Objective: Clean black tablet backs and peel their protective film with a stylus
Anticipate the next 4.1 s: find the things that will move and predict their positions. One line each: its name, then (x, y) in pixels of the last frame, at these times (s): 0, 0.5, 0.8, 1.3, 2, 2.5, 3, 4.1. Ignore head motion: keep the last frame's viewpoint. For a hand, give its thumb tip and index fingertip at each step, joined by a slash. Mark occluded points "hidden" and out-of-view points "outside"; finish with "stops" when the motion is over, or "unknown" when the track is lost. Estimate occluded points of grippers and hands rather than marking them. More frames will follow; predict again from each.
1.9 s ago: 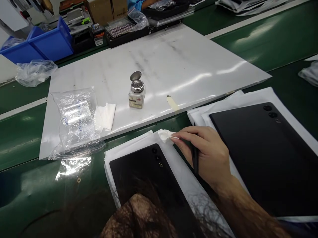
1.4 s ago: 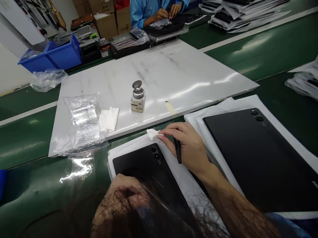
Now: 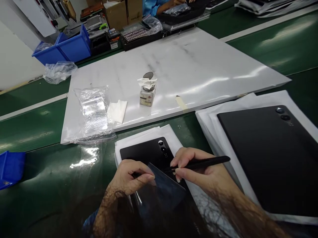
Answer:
black stylus tool: (200, 163) (200, 165) (210, 172) (191, 143) (191, 141) (203, 164) (206, 168) (196, 150)
clear plastic film sheet: (161, 198) (160, 199) (160, 197) (160, 192) (161, 192) (162, 193) (162, 195) (164, 192)
right hand: (172, 165)/(178, 168) (172, 166)/(180, 171) (178, 161)/(186, 169) (169, 138)/(178, 144) (169, 138)/(176, 141) (177, 170)/(185, 172) (179, 171)/(187, 173) (172, 145)/(182, 150)

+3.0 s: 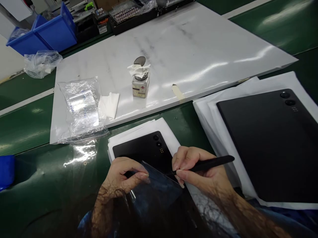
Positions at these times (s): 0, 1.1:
black stylus tool: (204, 165) (193, 143)
right hand: (174, 169)/(184, 171) (168, 139)/(178, 144)

